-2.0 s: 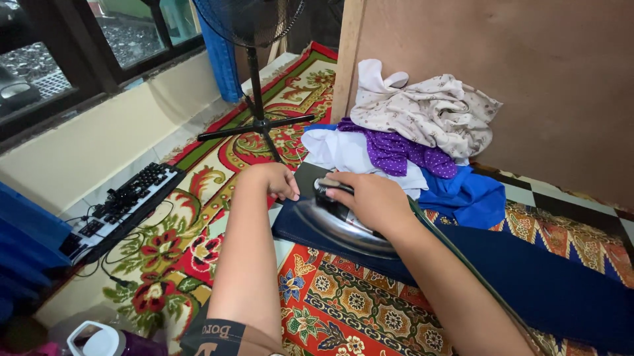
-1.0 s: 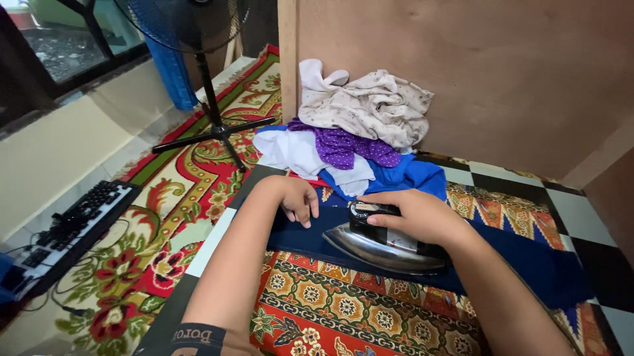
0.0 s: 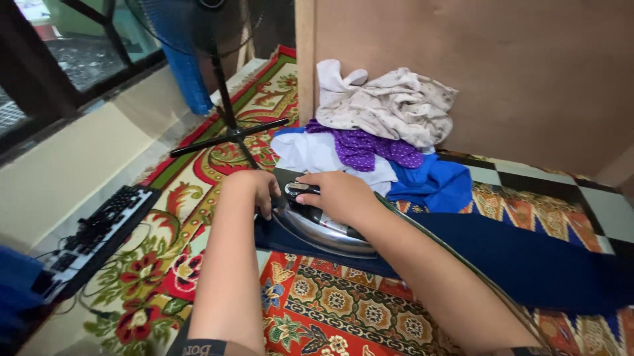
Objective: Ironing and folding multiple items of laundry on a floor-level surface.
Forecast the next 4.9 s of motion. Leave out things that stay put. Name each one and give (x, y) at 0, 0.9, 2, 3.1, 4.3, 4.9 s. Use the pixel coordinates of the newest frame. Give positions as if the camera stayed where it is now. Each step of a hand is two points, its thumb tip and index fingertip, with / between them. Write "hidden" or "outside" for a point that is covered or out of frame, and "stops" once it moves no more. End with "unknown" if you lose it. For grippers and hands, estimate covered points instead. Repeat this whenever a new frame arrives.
chrome clothes iron with black handle: (325, 223) (491, 257) (532, 260) (530, 262) (502, 279) (488, 261)
left hand: (263, 219)/(276, 199) (382, 249)/(377, 240) (456, 277)/(454, 266) (457, 271)/(449, 266) (397, 275)/(386, 246) (391, 260)/(367, 242)
right hand: (298, 200)/(300, 181) (478, 230)/(469, 207) (511, 239)/(496, 213) (510, 243)/(494, 215) (504, 270)/(476, 239) (470, 238)/(462, 216)

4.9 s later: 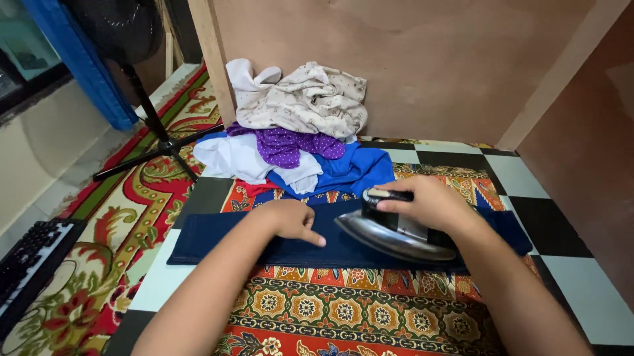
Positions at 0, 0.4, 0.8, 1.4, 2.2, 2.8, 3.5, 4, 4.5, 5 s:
chrome clothes iron with black handle: (398, 229) (425, 225) (444, 219) (436, 216) (449, 211) (429, 216) (319, 229) (240, 229) (280, 229) (407, 237)
left hand: (320, 246)/(299, 232) (372, 263)/(358, 249) (377, 269)/(389, 244) (377, 270)/(389, 245) (376, 268)/(388, 245) (370, 265)/(382, 239) (225, 219)/(227, 208) (210, 220)/(211, 210) (224, 208)/(219, 197) (349, 221)/(354, 195)
right hand: (379, 211)/(374, 192) (407, 211)/(395, 190) (428, 203)/(420, 182) (422, 197)/(416, 180) (435, 186)/(435, 173) (414, 195)/(411, 178) (297, 210)/(296, 193) (207, 209)/(214, 192) (251, 213)/(252, 194) (388, 216)/(388, 197)

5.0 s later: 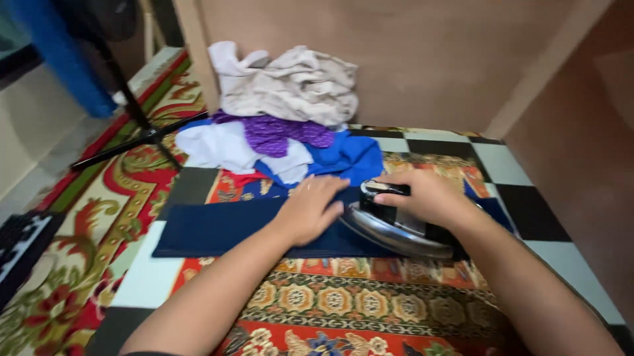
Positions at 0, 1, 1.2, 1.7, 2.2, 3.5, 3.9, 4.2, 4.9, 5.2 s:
chrome clothes iron with black handle: (398, 223) (457, 209) (456, 210) (453, 207) (480, 193) (496, 216) (500, 214) (507, 222) (501, 220) (502, 211)
left hand: (340, 208)/(345, 183) (421, 219)/(418, 180) (422, 255)/(428, 221) (421, 252)/(422, 221) (421, 253)/(424, 224) (421, 266)/(432, 239) (443, 287)/(455, 248) stops
right hand: (379, 203)/(379, 185) (437, 187)/(448, 160) (441, 185)/(453, 156) (438, 178)/(452, 157) (467, 168)/(472, 135) (484, 210)/(473, 178) (489, 210)/(487, 178) (502, 214)/(490, 181) (490, 215)/(481, 182) (487, 193)/(497, 166)

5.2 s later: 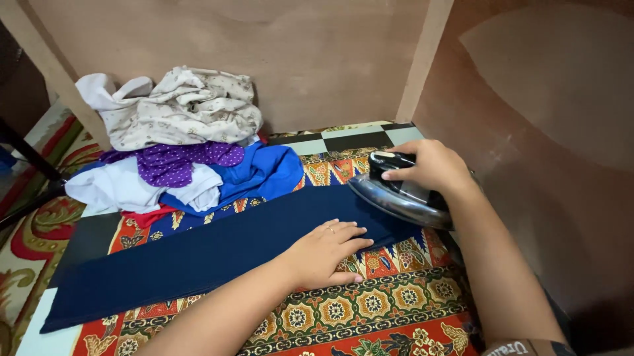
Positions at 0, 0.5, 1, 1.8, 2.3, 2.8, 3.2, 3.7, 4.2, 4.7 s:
chrome clothes iron with black handle: (404, 194) (367, 222) (346, 240) (350, 212) (351, 207) (350, 217) (313, 231) (180, 260) (93, 274) (92, 274)
left hand: (360, 282)/(368, 241) (316, 221)/(312, 212) (279, 240)/(280, 224) (277, 255)/(280, 223) (276, 255)/(281, 223) (255, 230)/(260, 219) (196, 244)/(198, 234) (129, 263)/(129, 256) (103, 262)/(101, 259) (102, 259)/(110, 253)
right hand: (386, 180)/(392, 152) (359, 221)/(342, 186) (343, 245)/(318, 211) (331, 204)/(333, 174) (327, 197)/(336, 169) (329, 205)/(334, 176) (298, 225)/(291, 188) (147, 264)/(149, 230) (54, 278)/(58, 243) (63, 288)/(57, 254)

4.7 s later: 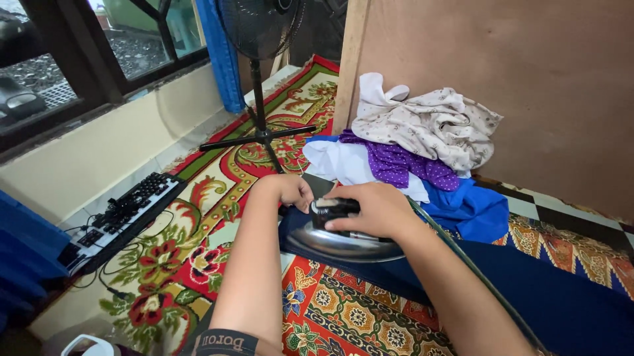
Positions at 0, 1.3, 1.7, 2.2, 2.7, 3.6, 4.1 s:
chrome clothes iron with black handle: (347, 234) (491, 297) (424, 268) (339, 231) (388, 244) (502, 282) (407, 260)
left hand: (304, 212)/(310, 209) (387, 249)/(381, 243) (340, 230)/(339, 224) (304, 207)/(316, 205) (324, 212)/(314, 211) (390, 254)/(379, 242) (314, 221)/(315, 212)
right hand: (330, 234)/(328, 204) (475, 286)/(473, 247) (409, 254)/(413, 223) (317, 217)/(325, 192) (364, 228)/(372, 202) (487, 261)/(492, 235) (389, 251)/(391, 219)

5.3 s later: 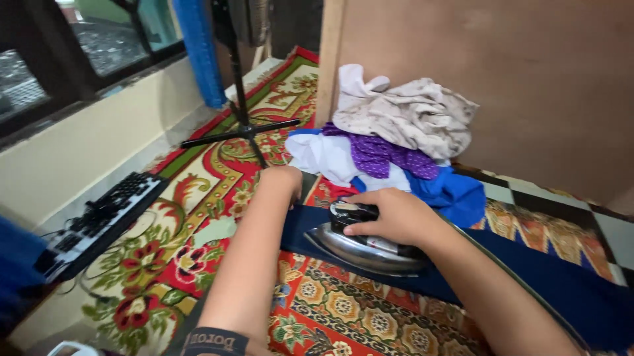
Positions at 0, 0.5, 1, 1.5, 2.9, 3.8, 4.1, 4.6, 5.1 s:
chrome clothes iron with black handle: (367, 242) (478, 282) (511, 276) (539, 278) (575, 290) outside outside outside outside
left hand: (292, 203)/(291, 201) (421, 242)/(422, 221) (430, 267)/(426, 226) (435, 268)/(431, 227) (508, 300)/(489, 244) outside outside (567, 291)/(588, 281) (473, 244)/(476, 239)
right hand: (347, 235)/(345, 203) (465, 271)/(462, 232) (502, 259)/(509, 227) (519, 250)/(533, 226) (556, 261)/(576, 239) outside outside (628, 272)/outside (499, 244)/(499, 229)

